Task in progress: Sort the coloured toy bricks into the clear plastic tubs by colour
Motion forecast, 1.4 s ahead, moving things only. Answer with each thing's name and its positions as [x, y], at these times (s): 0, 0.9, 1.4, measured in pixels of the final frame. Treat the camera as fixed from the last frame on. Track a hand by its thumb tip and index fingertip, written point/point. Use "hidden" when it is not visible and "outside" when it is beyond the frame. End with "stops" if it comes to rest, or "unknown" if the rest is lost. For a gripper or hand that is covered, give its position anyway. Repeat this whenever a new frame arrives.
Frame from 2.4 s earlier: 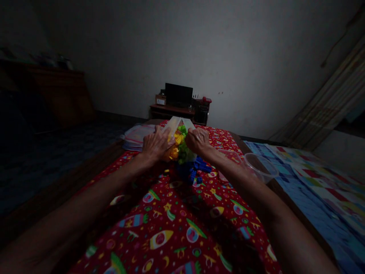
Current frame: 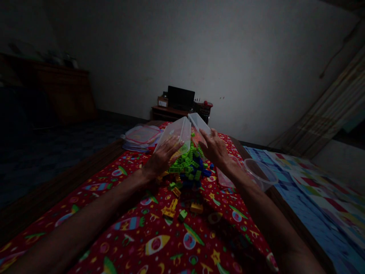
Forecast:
clear rectangular plastic tub: [175, 136] [168, 129] [164, 126]
clear rectangular plastic tub: [201, 130] [209, 130] [228, 135]
left hand: [178, 156]/[184, 142] [169, 144]/[162, 123] [165, 131]/[140, 110]
right hand: [201, 141]/[199, 130] [212, 138]/[214, 127] [241, 134]/[243, 128]

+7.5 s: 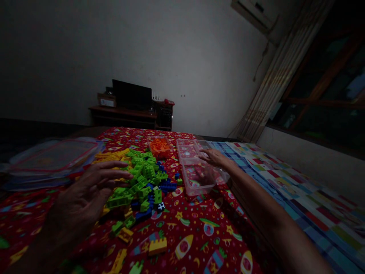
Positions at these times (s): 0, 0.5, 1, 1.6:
small clear plastic tub: [160, 148] [160, 148] [160, 148] [150, 150]
left hand: [114, 182]/[127, 178] [113, 184]/[129, 181] [111, 182]/[127, 178] [156, 244]/[173, 218]
right hand: [201, 158]/[201, 152] [198, 159]/[199, 159] [182, 151]/[182, 150] [171, 150]/[168, 151]

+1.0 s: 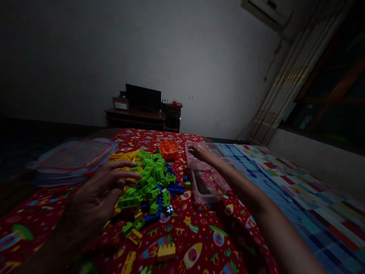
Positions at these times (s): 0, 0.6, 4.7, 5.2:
small clear plastic tub: [168, 149] [162, 152] [125, 143] [143, 138]
left hand: [124, 183]/[139, 180] [165, 250]/[183, 224] unknown
right hand: [190, 153]/[190, 152] [180, 152]/[177, 152] [140, 160]/[129, 159] [155, 148]/[146, 148]

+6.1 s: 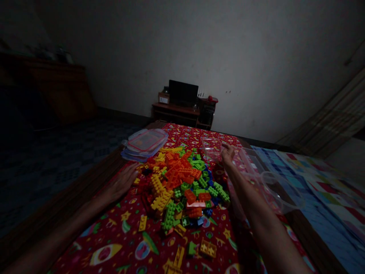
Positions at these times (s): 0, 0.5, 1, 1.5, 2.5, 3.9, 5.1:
pile of coloured toy bricks: [179, 183] [179, 183] [179, 183] [181, 182] [181, 188] [179, 178] [178, 193]
left hand: [136, 173]/[140, 166] [146, 179]/[151, 167] [144, 182]/[149, 167] [154, 190]/[148, 165] [159, 201]/[162, 168] [145, 184]/[147, 170] [166, 165]/[158, 152]
right hand: [225, 150]/[221, 145] [225, 157]/[220, 151] [227, 154]/[222, 150] [194, 161]/[196, 156] [205, 173]/[204, 166] [191, 225]/[175, 216] [198, 162]/[185, 157]

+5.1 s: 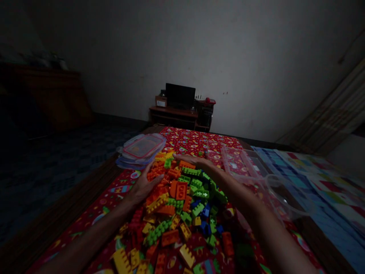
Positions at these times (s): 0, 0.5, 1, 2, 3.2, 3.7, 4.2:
pile of coloured toy bricks: [178, 202] [180, 208] [175, 210] [188, 208] [184, 207] [185, 206] [191, 210]
left hand: [164, 172]/[156, 158] [154, 183]/[152, 163] [144, 266]/[147, 218] [175, 186]/[176, 159] [162, 168]/[163, 160] [174, 169]/[170, 161] [202, 175]/[198, 155]
right hand: [199, 169]/[184, 164] [179, 143]/[182, 152] [159, 155]/[161, 161] [202, 159]/[202, 167] [181, 146]/[184, 149] unknown

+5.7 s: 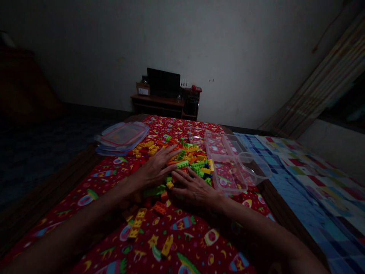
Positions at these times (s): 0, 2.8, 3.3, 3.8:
pile of coloured toy bricks: [174, 169] [171, 174] [167, 183] [170, 179]
left hand: [175, 168]/[181, 153] [141, 144]/[147, 141] [146, 156]/[141, 149] unknown
right hand: [180, 198]/[172, 191] [188, 143]/[182, 142] unknown

